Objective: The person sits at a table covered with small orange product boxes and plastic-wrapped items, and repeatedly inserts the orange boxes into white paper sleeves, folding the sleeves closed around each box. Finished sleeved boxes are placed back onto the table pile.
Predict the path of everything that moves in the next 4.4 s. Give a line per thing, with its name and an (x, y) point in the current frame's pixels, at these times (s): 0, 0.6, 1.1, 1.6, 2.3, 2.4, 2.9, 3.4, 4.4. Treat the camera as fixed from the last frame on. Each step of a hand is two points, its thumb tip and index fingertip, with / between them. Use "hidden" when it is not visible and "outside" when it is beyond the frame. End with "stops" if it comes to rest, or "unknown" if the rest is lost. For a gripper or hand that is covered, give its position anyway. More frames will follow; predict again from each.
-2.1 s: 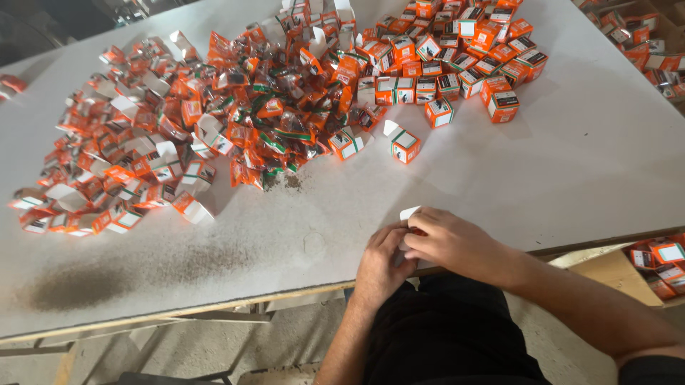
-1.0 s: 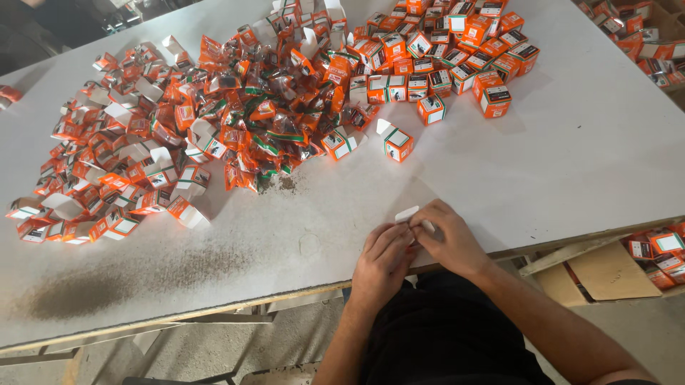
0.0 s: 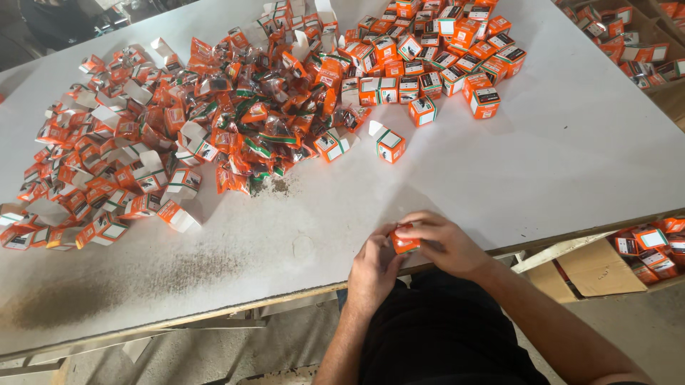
small orange carton with white flap: (405, 238) (404, 241) (491, 120) stops
small orange carton with white flap: (390, 144) (390, 144) (390, 144) (390, 144) (390, 144) (390, 144) (390, 144) (432, 125) (406, 244)
orange and green plastic packet: hidden hidden hidden hidden (452, 191) (461, 198) (488, 215) (466, 205) (435, 243)
left hand: (405, 253)/(385, 238) (400, 259)/(403, 244) (359, 103)/(356, 72) (390, 127)/(384, 77) (449, 217)/(446, 202) (454, 215)/(447, 202) (413, 157)/(405, 137) (449, 138)/(428, 127) (389, 261)/(391, 242)
right hand: (415, 243)/(400, 229) (413, 260)/(405, 243) (428, 192)/(426, 171) (424, 210)/(420, 200) (462, 188)/(454, 166) (460, 196)/(455, 179) (511, 172)/(499, 207) (473, 164)/(464, 192) (420, 235)/(419, 224)

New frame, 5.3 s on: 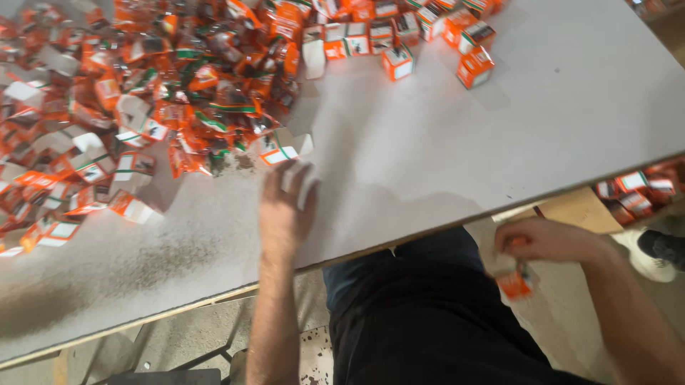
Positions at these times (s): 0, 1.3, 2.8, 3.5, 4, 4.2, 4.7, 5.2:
small orange carton with white flap: (278, 149) (383, 214) (379, 205) (383, 206) (382, 211) (384, 211) (453, 113) (469, 83)
small orange carton with white flap: (314, 51) (314, 51) (314, 51) (314, 51) (314, 51) (314, 51) (314, 51) (304, 66)
small orange carton with white flap: (356, 38) (356, 38) (356, 38) (356, 38) (356, 38) (356, 38) (356, 38) (348, 23)
orange and green plastic packet: (516, 243) (413, 207) (379, 204) hidden hidden hidden hidden hidden
left hand: (316, 181)/(308, 161) (392, 232)/(369, 210) (388, 231)/(369, 208) (387, 226)/(373, 218) (385, 228)/(371, 213) (380, 229)/(379, 217) (327, 72)/(323, 39) (312, 13)/outside
right hand: (512, 249)/(507, 253) (397, 204)/(399, 196) (387, 213)/(385, 207) (390, 208)/(388, 180) (387, 223)/(379, 212) (394, 225)/(380, 212) (432, 110)/(425, 95) outside

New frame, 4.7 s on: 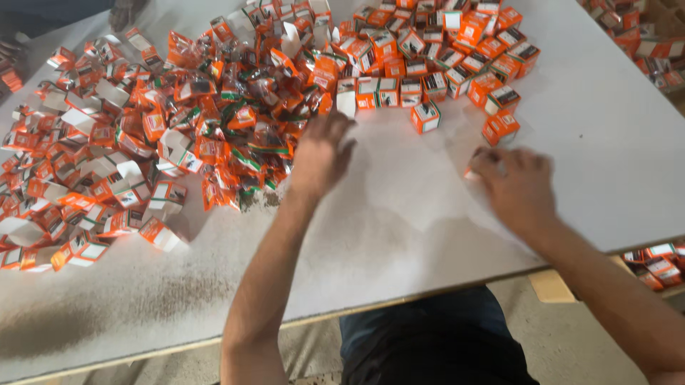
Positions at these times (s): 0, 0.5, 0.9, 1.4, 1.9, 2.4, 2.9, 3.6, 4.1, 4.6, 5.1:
small orange carton with white flap: (478, 171) (495, 145) stops
small orange carton with white flap: (346, 96) (337, 119) (372, 195) stops
small orange carton with white flap: hidden hidden hidden hidden (302, 96) (298, 256) (342, 249) (364, 264) (395, 273) (395, 271) (393, 256)
small orange carton with white flap: (387, 92) (380, 80) (374, 70) (388, 151) (394, 165) stops
orange and green plastic packet: hidden hidden hidden hidden hidden hidden (388, 278) (404, 290) (430, 250) (413, 248) (428, 261)
left hand: (364, 133)/(364, 106) (352, 76)/(356, 49) (345, 43)/outside (348, 143)/(352, 112) (319, 106)/(301, 94) (313, 257)/(294, 238) (358, 260)/(340, 236) (376, 272)/(359, 254) (402, 301)/(392, 259) (387, 290)/(380, 278) (400, 273)/(383, 244)
right hand: (463, 175)/(457, 160) (321, 45)/(314, 31) (356, 69)/(343, 23) (387, 166)/(391, 134) (339, 224)/(325, 203) (303, 182)/(292, 164) (388, 276)/(371, 254) (408, 295)/(388, 281) (408, 252)/(416, 246) (403, 250)/(403, 239) (438, 277)/(431, 246)

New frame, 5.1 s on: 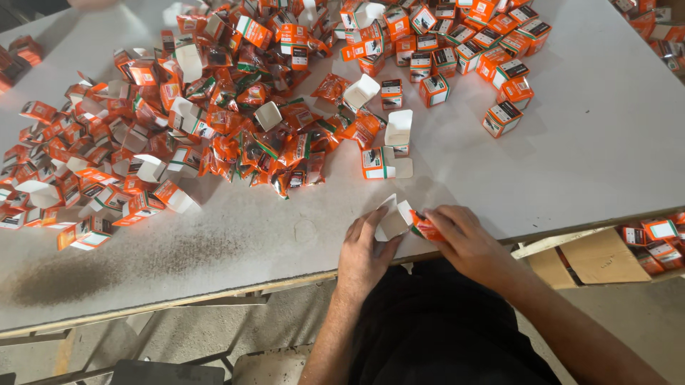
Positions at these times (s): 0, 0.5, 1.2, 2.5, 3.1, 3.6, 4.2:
small orange carton with white flap: (393, 219) (388, 217) (393, 221) (403, 233) (404, 230) (471, 109) (471, 109)
orange and green plastic packet: (427, 227) (391, 222) (398, 228) hidden hidden hidden hidden
left hand: (399, 239)/(383, 208) (400, 240)/(383, 207) (403, 241)/(387, 215) (400, 247)/(383, 233) (395, 255)/(397, 240) (313, 139)/(306, 137) (299, 247)/(330, 211)
right hand: (437, 244)/(431, 210) (406, 241)/(394, 226) (399, 224)/(394, 209) (410, 243)/(399, 222) (416, 250)/(411, 237) (417, 219)/(419, 193) (416, 216)/(412, 195)

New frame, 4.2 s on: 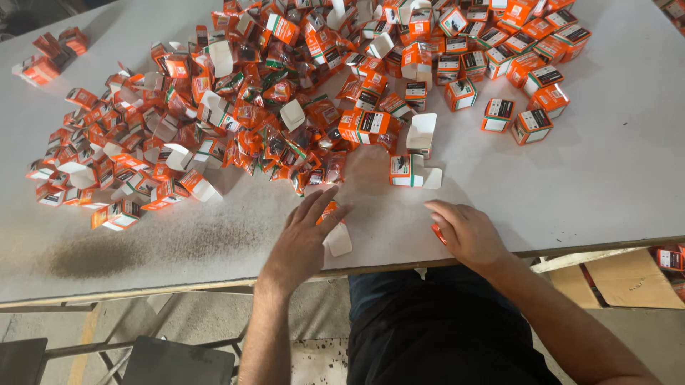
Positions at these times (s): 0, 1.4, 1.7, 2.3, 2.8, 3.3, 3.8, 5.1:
small orange carton with white flap: (332, 221) (417, 225) (419, 223) (410, 216) (420, 223) (421, 222) (425, 219) (438, 224)
orange and green plastic packet: (439, 231) hidden (449, 221) (427, 221) (421, 227) (422, 226) hidden hidden
left hand: (312, 244)/(346, 211) (402, 242)/(402, 229) (425, 246)/(408, 228) (419, 243)/(405, 199) (424, 245)/(415, 208) (420, 245)/(406, 212) (426, 243)/(423, 225) (399, 239)/(404, 224)
right hand: (433, 221)/(430, 200) (435, 219)/(435, 211) (431, 221)/(446, 208) (436, 248)/(422, 233) (431, 223)/(424, 213) (428, 242)/(427, 214) (434, 238)/(437, 204) (451, 238)/(441, 223)

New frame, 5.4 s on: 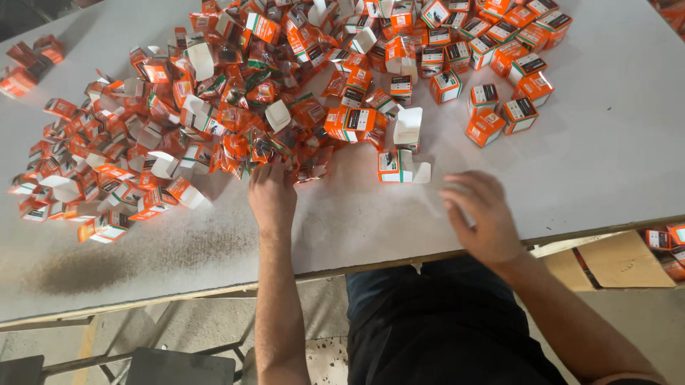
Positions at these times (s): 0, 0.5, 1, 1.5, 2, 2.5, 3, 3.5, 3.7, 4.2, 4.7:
small orange carton with white flap: (396, 167) (397, 165) (416, 209) (411, 217) (414, 218) (410, 216) (416, 216) (416, 218) (422, 218) (419, 225) (425, 219)
orange and green plastic packet: (275, 171) (463, 221) (438, 227) (446, 217) (453, 207) (411, 208) (415, 221) (418, 219) (419, 220) (424, 229) hidden
left hand: (288, 164)/(286, 156) (391, 198)/(390, 176) (415, 241)/(400, 216) (407, 235)/(393, 228) (424, 240)/(404, 204) (425, 241)/(407, 203) (427, 238)/(409, 210) (423, 237)/(408, 219) (425, 240)/(402, 213) (424, 247)/(409, 225) (336, 316)/(326, 313)
right hand: (447, 203)/(444, 188) (439, 215)/(448, 211) (417, 225)/(423, 209) (428, 211)/(433, 199) (448, 227)/(452, 182) (429, 235)/(409, 222) (428, 225)/(419, 209) (419, 216)/(413, 200) (424, 219)/(423, 190) (431, 240)/(423, 220) (424, 249)/(410, 226)

